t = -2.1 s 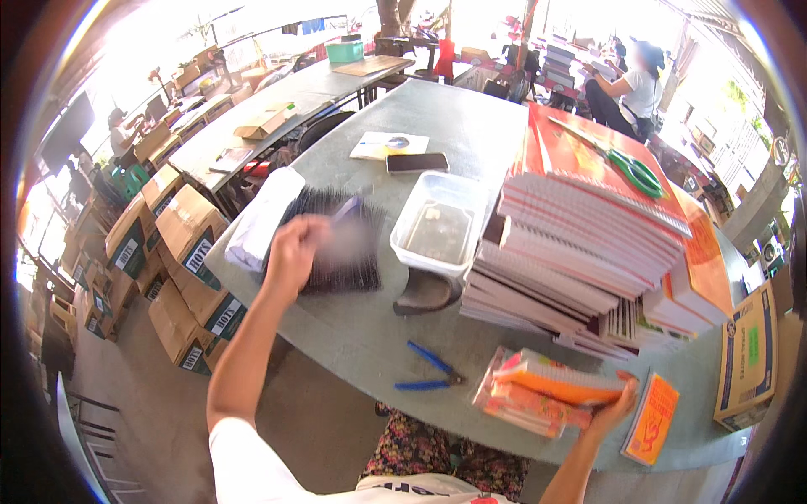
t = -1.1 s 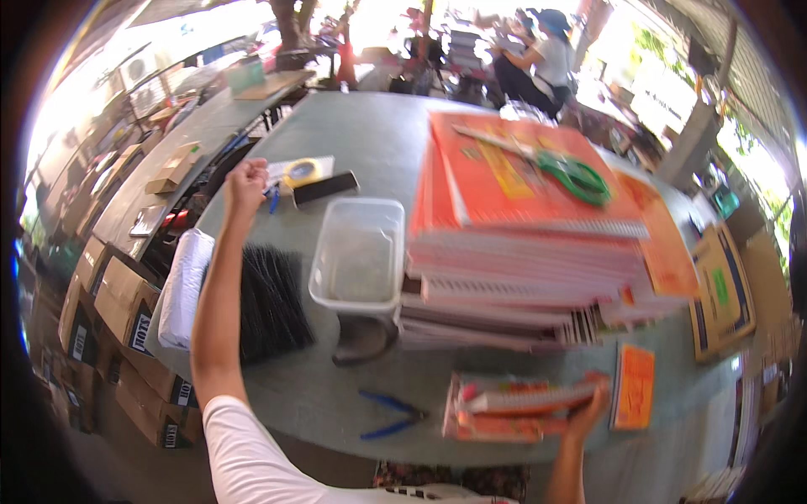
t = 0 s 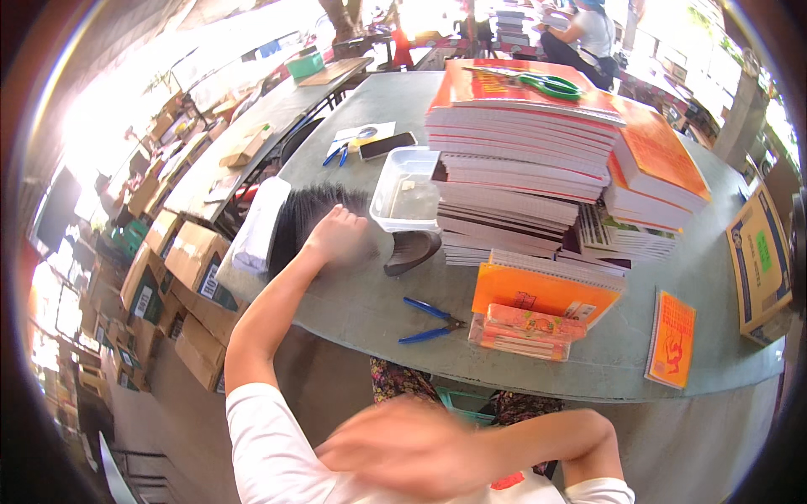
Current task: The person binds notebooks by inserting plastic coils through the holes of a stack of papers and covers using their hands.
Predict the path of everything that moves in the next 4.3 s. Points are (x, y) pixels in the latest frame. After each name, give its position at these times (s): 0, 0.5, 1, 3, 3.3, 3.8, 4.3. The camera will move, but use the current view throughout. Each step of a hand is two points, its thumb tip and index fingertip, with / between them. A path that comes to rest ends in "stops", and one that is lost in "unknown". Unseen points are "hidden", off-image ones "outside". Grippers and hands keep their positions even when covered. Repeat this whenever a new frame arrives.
orange gymnastics notebook: (542, 297) (542, 297) (542, 297) (554, 314) (549, 312) stops
black plastic spiral coil: hidden (378, 269) (432, 317) (472, 283) (464, 284) (444, 283) (424, 282)
left hand: (351, 231)/(353, 227) (378, 276)/(374, 259) (422, 316)/(439, 304) (466, 288)/(466, 289) (447, 294)/(452, 279) (455, 345)/(471, 336) (426, 262)/(417, 251)
right hand: (374, 480)/(333, 464) outside outside/(549, 484) (487, 293)/(494, 284) (498, 295)/(502, 283) (496, 283)/(506, 272) (497, 294)/(495, 274)

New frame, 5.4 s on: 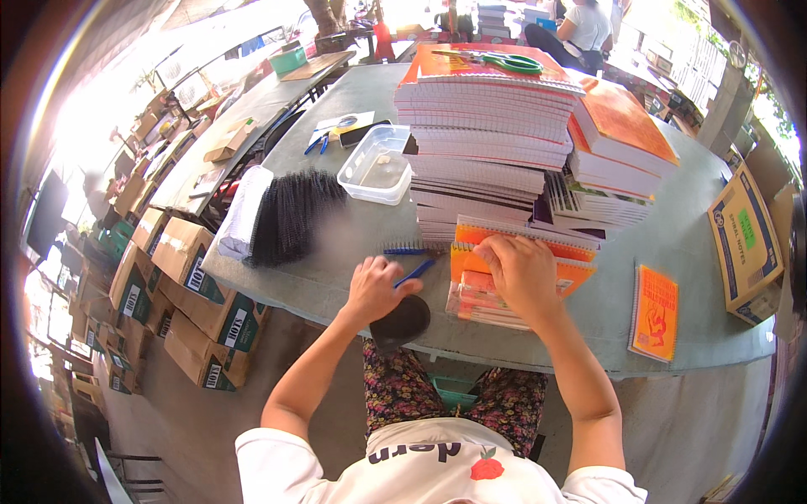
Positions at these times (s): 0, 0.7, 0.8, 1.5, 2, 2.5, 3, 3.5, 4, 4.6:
blue-handled cutting pliers: (414, 262) (382, 213) (401, 222) stops
dark curved rubber pad: (400, 323) (400, 323) (400, 323) (444, 238) (436, 239) (473, 240) (496, 240) (534, 279) (420, 321) (414, 300)
orange gymnastics notebook: (520, 270) (516, 266) (518, 265) (517, 267) (509, 269) (509, 269) (516, 269) (507, 263) (485, 264) (503, 268)
black plastic spiral coil: (416, 246) (404, 249) (403, 256) (470, 248) (473, 253) (504, 257) (521, 259) (448, 236) (480, 249) (498, 265)
left hand: (408, 286)/(395, 271) (395, 230)/(387, 230) (412, 245)/(401, 236) (443, 259)/(453, 231) (455, 273)/(464, 255) (451, 232)/(449, 206) (477, 228)/(476, 204) (523, 265)/(537, 245) (422, 306)/(422, 286) (493, 271)/(496, 255)
right hand: (478, 254)/(489, 253) (476, 256)/(480, 246) (482, 257)/(484, 247) (548, 285)/(547, 269) (535, 281)/(529, 265) (535, 279)/(529, 264) (541, 274)/(534, 263) (572, 256)/(539, 262) (542, 269)/(538, 258) (545, 286)/(545, 272)

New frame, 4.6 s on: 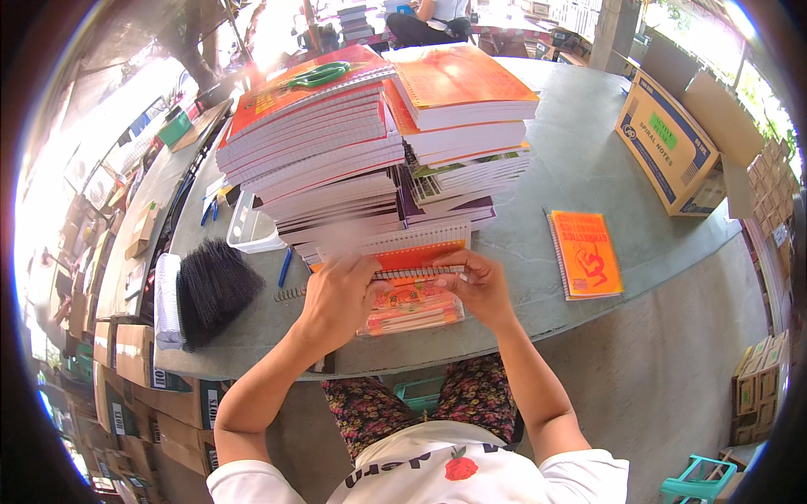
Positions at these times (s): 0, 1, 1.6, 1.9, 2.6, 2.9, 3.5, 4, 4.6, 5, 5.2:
orange gymnastics notebook: (393, 276) (372, 281) (493, 284) (606, 213) (586, 254) (581, 259) (567, 251) (578, 253) stops
orange gymnastics notebook: (410, 253) (410, 253) (410, 253) (410, 253) (410, 253) (410, 253) (410, 253) (385, 269) (368, 280) (392, 279) (399, 281)
black plastic spiral coil: (385, 276) (363, 272) (490, 285) (586, 196) (555, 252) (550, 258) stops
black plastic spiral coil: hidden hidden hidden hidden hidden hidden hidden hidden (196, 284) (276, 291) (332, 294)
left hand: (375, 286)/(373, 270) (448, 281)/(452, 265) (461, 289)/(479, 264) (452, 307)/(459, 287) (448, 321)/(454, 309) (547, 307)/(542, 286) (469, 292)/(474, 262) (268, 269)/(265, 273) (182, 268)/(182, 272) (235, 278)/(244, 275) (340, 314)/(335, 292)
right hand: (439, 279)/(434, 265) (449, 280)/(448, 268) (536, 299)/(540, 275) (626, 254)/(627, 241) (562, 297)/(567, 284) (604, 254)/(609, 250) (577, 235)/(589, 222) (475, 214)/(469, 229) (346, 274)/(337, 245) (351, 278)/(349, 262) (352, 287)/(350, 275)

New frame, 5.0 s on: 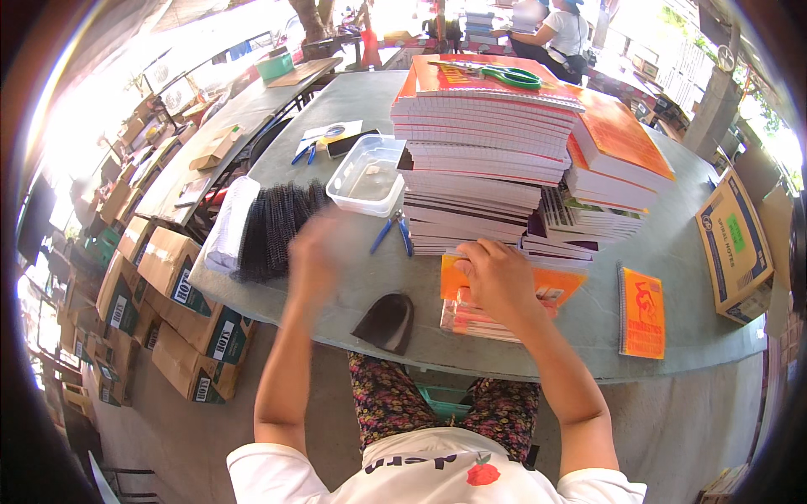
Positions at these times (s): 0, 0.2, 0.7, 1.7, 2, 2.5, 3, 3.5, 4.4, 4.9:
dark curved rubber pad: (386, 323) (386, 323) (386, 323) (386, 323) (398, 316) (420, 303) (445, 289) (449, 331) (489, 261) (527, 275)
orange gymnastics notebook: (513, 282) (520, 287) (522, 287) (516, 278) (505, 265) (526, 272) (504, 268) (483, 280) (511, 283) (531, 287)
black plastic spiral coil: (369, 255) (428, 277) (442, 267) hidden hidden hidden (432, 240) (390, 275) (518, 272) (422, 261)
left hand: (337, 227)/(346, 228) (431, 298)/(431, 276) (437, 273)/(433, 272) (397, 258)/(395, 250) (416, 287)/(419, 277) (462, 304)/(472, 284) (429, 269)/(447, 247) (446, 312)/(460, 293) (462, 247)/(463, 219) (513, 277)/(528, 254)
right hand: (460, 268)/(462, 253) (458, 277)/(460, 265) (452, 275)/(461, 263) (439, 264)/(446, 259) (451, 231)/(457, 224) (535, 249)/(538, 242) (540, 285)/(539, 271) (526, 290)/(520, 274) (539, 285)/(530, 278) (566, 271)/(533, 280)

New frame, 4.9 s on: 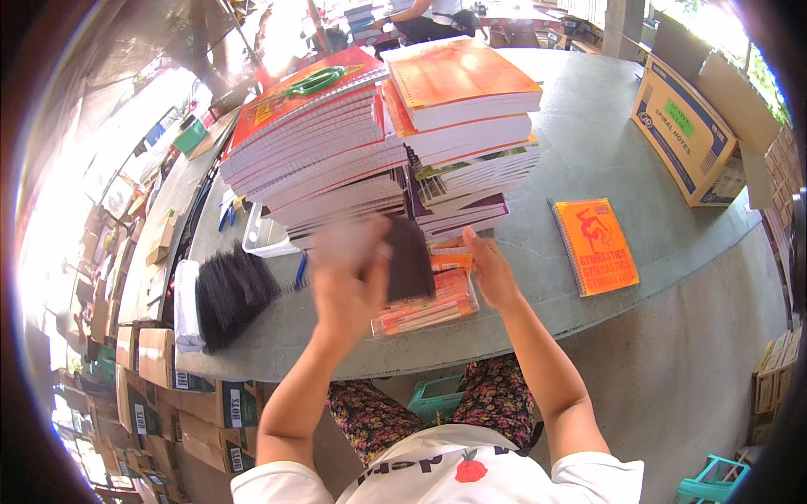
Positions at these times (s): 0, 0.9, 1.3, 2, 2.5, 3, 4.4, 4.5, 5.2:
dark curved rubber pad: (402, 258) (317, 346) stops
orange gymnastics notebook: (439, 261) (391, 270) (399, 268) (378, 276) (436, 260) (596, 254) (593, 246) stops
batch of unbound orange notebooks: (460, 76) (460, 76) (460, 76) (460, 76) (460, 76) (460, 76) (440, 79) (439, 79) (403, 263)
black plastic spiral coil: (309, 280) (388, 252) (386, 262) (368, 257) (443, 243) (565, 258) stops
left hand: (396, 264)/(400, 236) (305, 334)/(300, 320) (419, 270)/(422, 250) (460, 262)/(466, 247) (408, 282)/(411, 251) (478, 305)/(488, 276) (371, 341)/(369, 329) (373, 343)/(372, 330) (386, 296)/(382, 256)
right hand: (464, 233)/(440, 253) (447, 241)/(439, 227) (461, 254)/(454, 244) (462, 263)/(460, 255) (483, 277)/(474, 279) (618, 230)/(617, 230) (462, 131)/(437, 122) (464, 129)/(438, 121) (596, 197)/(577, 141)

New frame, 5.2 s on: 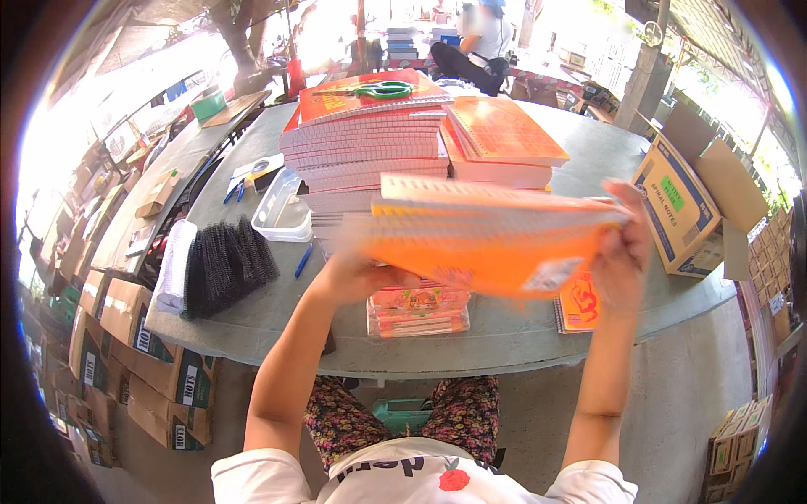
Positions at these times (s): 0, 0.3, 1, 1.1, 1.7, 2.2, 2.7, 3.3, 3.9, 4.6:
dark curved rubber pad: (328, 341) (328, 341) (328, 341) (328, 341) (328, 341) (328, 341) (328, 341) (328, 341) (328, 341) (347, 310)
batch of unbound orange notebooks: (489, 239) (408, 250) (409, 268) (403, 254) stops
black plastic spiral coil: hidden hidden (227, 255) (219, 259) (204, 328) (339, 274) (346, 278) (345, 281) (337, 279) (333, 266)
left hand: (407, 291)/(413, 255) (371, 291)/(370, 266) (239, 254)/(232, 260) (229, 254)/(222, 261) (186, 263)/(190, 254) (339, 292)/(338, 265) (348, 289)/(345, 282) (341, 298)/(336, 280) (328, 289)/(323, 276) (328, 306)/(336, 281)
right hand: (604, 231)/(594, 192) (477, 228)/(472, 209) (493, 243)/(483, 236) (470, 248)/(472, 229) (376, 308)/(364, 298) (351, 280)/(371, 262) (368, 278)/(363, 269) (364, 289)/(354, 274) (354, 281)/(358, 268) (391, 278)/(395, 260)

